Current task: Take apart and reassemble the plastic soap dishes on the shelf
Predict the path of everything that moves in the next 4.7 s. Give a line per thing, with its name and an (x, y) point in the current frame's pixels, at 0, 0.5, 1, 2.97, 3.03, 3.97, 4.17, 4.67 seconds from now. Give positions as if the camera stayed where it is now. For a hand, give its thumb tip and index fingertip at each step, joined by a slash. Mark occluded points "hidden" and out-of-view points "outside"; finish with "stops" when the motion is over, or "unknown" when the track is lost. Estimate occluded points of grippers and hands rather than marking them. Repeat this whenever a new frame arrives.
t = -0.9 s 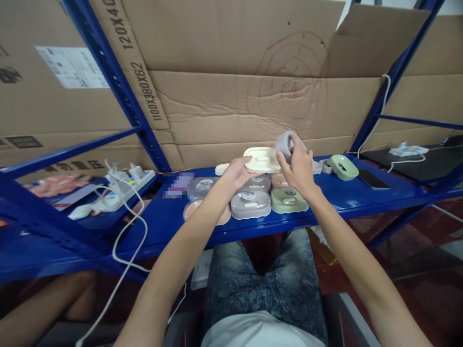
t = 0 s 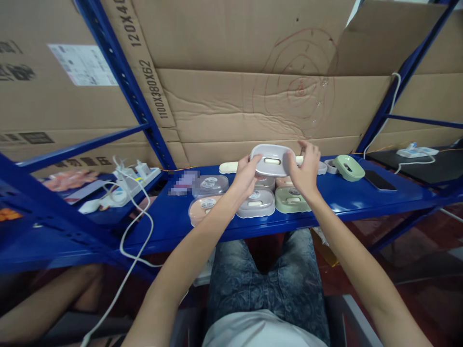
grey slotted soap dish insert: (271, 159) (271, 162) (279, 163) (281, 175) stops
cream soap dish base: (271, 162) (271, 165) (279, 165) hidden hidden (277, 172) (276, 173) (278, 175)
clear lid with sticker: (210, 183) (210, 183) (209, 183) (281, 171) stops
left hand: (263, 154)/(263, 156) (262, 151)/(262, 157) (223, 185)/(223, 170) (279, 189)/(283, 156) (280, 189)/(283, 155) (271, 160)/(272, 159) (273, 161)/(274, 162) (275, 161)/(278, 164)
right hand: (286, 152)/(290, 147) (282, 152)/(283, 157) (288, 155)/(288, 158) (291, 155)/(281, 162) (291, 154)/(280, 161) (286, 159)/(287, 154) (287, 159)/(288, 158) (294, 154)/(288, 162)

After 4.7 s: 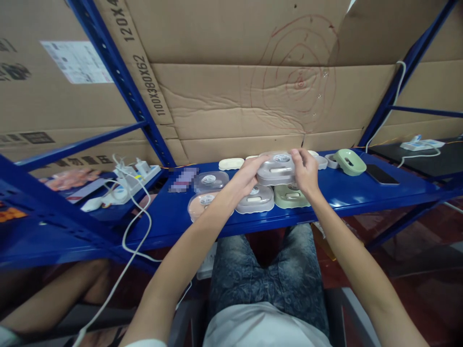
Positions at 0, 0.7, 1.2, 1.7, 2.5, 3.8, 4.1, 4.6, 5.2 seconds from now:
grey slotted soap dish insert: (276, 171) (276, 172) (279, 172) (278, 171) (280, 165) hidden (325, 187) (326, 182) (326, 182)
cream soap dish base: (276, 171) (276, 172) hidden hidden hidden hidden (323, 189) stops
clear lid with sticker: (277, 165) (277, 167) (279, 169) (278, 167) (281, 170) hidden (324, 184) (327, 177) (327, 177)
green slotted soap dish insert: (351, 162) (351, 162) (351, 162) (351, 162) (351, 162) (351, 162) (351, 162) (351, 162) (343, 157)
left hand: (274, 156)/(276, 159) (271, 159)/(273, 160) (274, 158)/(278, 161) (274, 158)/(274, 160) (278, 169)/(268, 156) (264, 207)/(267, 190) (265, 208)/(267, 191) (264, 209)/(267, 190) (260, 215)/(264, 191)
right hand: (292, 149)/(287, 156) (285, 158)/(285, 154) (288, 163)/(288, 152) (285, 157)/(286, 152) (289, 167)/(293, 157) unknown

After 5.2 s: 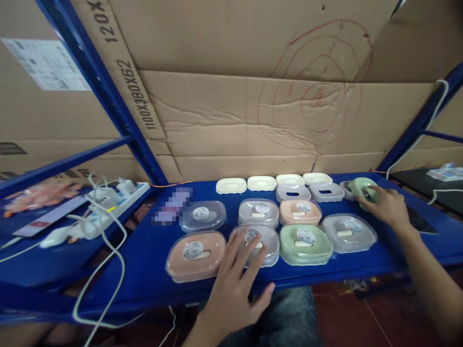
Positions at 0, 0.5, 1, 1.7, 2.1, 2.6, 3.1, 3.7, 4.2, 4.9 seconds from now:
green slotted soap dish insert: (365, 190) (317, 159) (288, 166) (271, 190) (274, 186) (272, 191) (248, 182) (212, 164) (196, 169) (197, 170)
cream soap dish base: (231, 185) (233, 185) (236, 182) (253, 196) (255, 200) (265, 203) (253, 184) (222, 165) (204, 169) (205, 170)
clear lid with sticker: (203, 216) (203, 216) (203, 216) (203, 216) (203, 216) (203, 216) (203, 216) (203, 216) (210, 210) (219, 202)
left hand: (263, 280)/(270, 250) (227, 192)/(230, 181) (233, 191)/(234, 176) (269, 212)/(275, 182) (264, 177)/(270, 179) (264, 176)/(273, 181) (243, 183)/(243, 171) (204, 164)/(209, 153) (185, 169)/(186, 160) (184, 167)/(188, 161)
right hand: (357, 196)/(369, 188) (323, 171)/(328, 156) (292, 178)/(295, 166) (275, 211)/(272, 189) (274, 208)/(272, 188) (273, 214)/(267, 192) (284, 190)/(280, 176) (208, 238)/(205, 217) unknown

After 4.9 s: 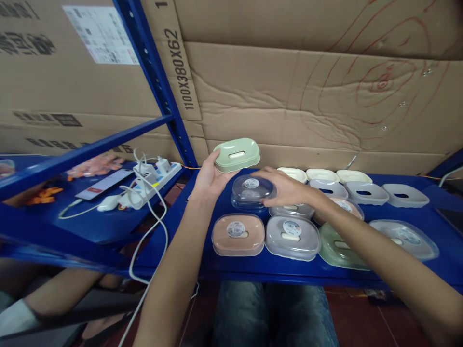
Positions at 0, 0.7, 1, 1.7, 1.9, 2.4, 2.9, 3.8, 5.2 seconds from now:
green slotted soap dish insert: (237, 154) (239, 156) (241, 157) (238, 155) (236, 152) (246, 157) (267, 173) (270, 172) (271, 170)
cream soap dish base: (237, 155) (239, 158) (241, 158) (238, 156) (236, 153) (246, 157) (267, 175) hidden hidden
clear lid with sticker: (253, 189) (251, 193) (247, 195) (240, 197) (242, 196) (281, 165) (272, 170) (273, 170) (272, 167)
left hand: (221, 150)/(226, 144) (221, 150)/(229, 147) (223, 151)/(231, 146) (220, 149)/(227, 143) (218, 148)/(223, 142) (228, 147)/(239, 143) (252, 157)/(270, 160) (258, 156)/(273, 159) (263, 161)/(267, 161)
right hand: (262, 202)/(248, 178) (260, 207)/(245, 180) (247, 201)/(243, 182) (245, 211)/(231, 181) (246, 208)/(232, 190) (264, 188)/(262, 141) (263, 192)/(251, 151) (263, 193)/(255, 150) (277, 156)/(276, 154)

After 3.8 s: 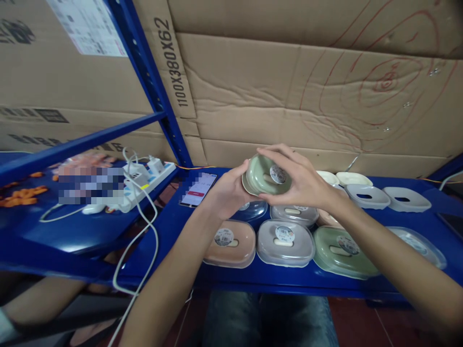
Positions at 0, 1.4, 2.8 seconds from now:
green slotted soap dish insert: (267, 175) (268, 172) (253, 173)
clear lid with sticker: (270, 174) (268, 170) (253, 170)
left hand: (255, 157)/(271, 161) (260, 163)/(264, 163) (215, 147)/(225, 152)
right hand: (260, 197)/(251, 152) (275, 159)/(274, 155) (254, 182)/(260, 161)

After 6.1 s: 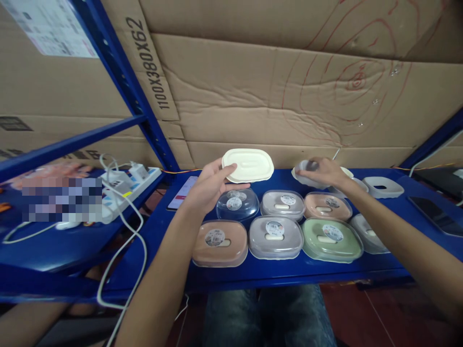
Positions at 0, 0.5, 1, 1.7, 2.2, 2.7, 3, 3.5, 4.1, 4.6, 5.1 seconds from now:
cream soap dish base: (247, 165) (230, 165) (230, 159) (249, 166) (252, 178) (229, 160) (216, 156) (220, 156) (252, 176) (255, 182) hidden
grey slotted soap dish insert: (310, 173) (250, 159) (249, 163) (243, 166) (251, 177) (230, 160) (215, 155) (219, 157) (251, 175) (254, 182) (254, 173)
clear lid with sticker: (237, 204) (237, 204) (237, 204) (237, 204) (237, 204) (237, 204) (236, 203) (236, 198) (257, 160) (252, 177) (253, 169)
left hand: (241, 166)/(243, 159) (244, 162)/(248, 152) (244, 157)/(253, 155) (244, 165)/(245, 155) (246, 163)/(246, 167) (221, 153)/(221, 146) (205, 148)/(203, 140) (210, 155)/(212, 143) (235, 157)/(249, 161) (248, 162)/(255, 168) (250, 170)/(247, 161)
right hand: (296, 170)/(307, 165) (235, 163)/(247, 143) (227, 181)/(245, 138) (224, 190)/(238, 140) (254, 159)/(259, 163) (266, 141)/(261, 153) (248, 216)/(233, 191) (249, 210)/(235, 187) (269, 188)/(253, 148) (266, 200)/(247, 166) (267, 163)/(260, 154)

